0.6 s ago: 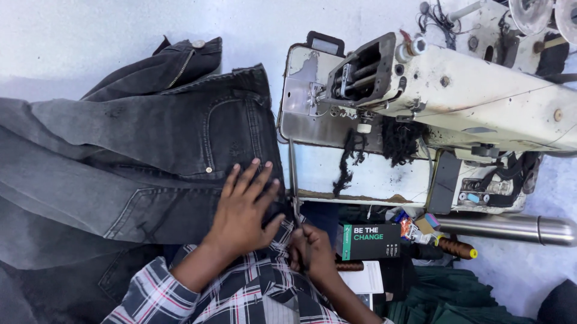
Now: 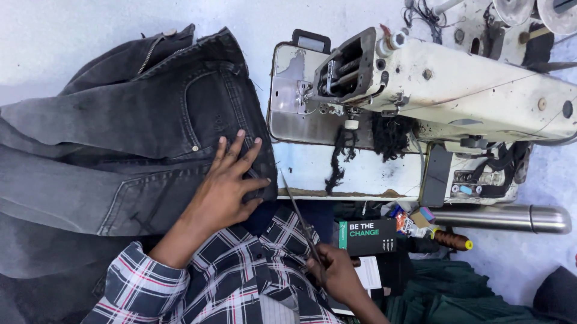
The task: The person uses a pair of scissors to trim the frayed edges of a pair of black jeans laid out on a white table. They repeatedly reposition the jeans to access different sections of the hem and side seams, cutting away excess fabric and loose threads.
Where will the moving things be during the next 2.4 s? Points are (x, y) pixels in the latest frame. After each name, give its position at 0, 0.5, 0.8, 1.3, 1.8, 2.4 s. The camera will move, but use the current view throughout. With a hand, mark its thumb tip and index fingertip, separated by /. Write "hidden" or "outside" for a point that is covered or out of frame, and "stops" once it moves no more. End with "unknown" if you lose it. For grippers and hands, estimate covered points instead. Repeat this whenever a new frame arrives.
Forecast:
metal scissors: (305, 229) (292, 226) (282, 214) (281, 213) (294, 211) (286, 193)
black jeans: (126, 153) (128, 155) (125, 157) (128, 156) (127, 153) (136, 167)
left hand: (257, 204)/(266, 185) (257, 200)/(270, 190) (258, 200)/(269, 190) (258, 199)/(270, 190) (263, 166)/(263, 154) (255, 149)/(250, 106)
right hand: (310, 261)/(313, 266) (289, 247)/(293, 253) (274, 235)/(277, 244) (273, 235)/(274, 248) (301, 235)/(295, 250) (288, 207)/(287, 224)

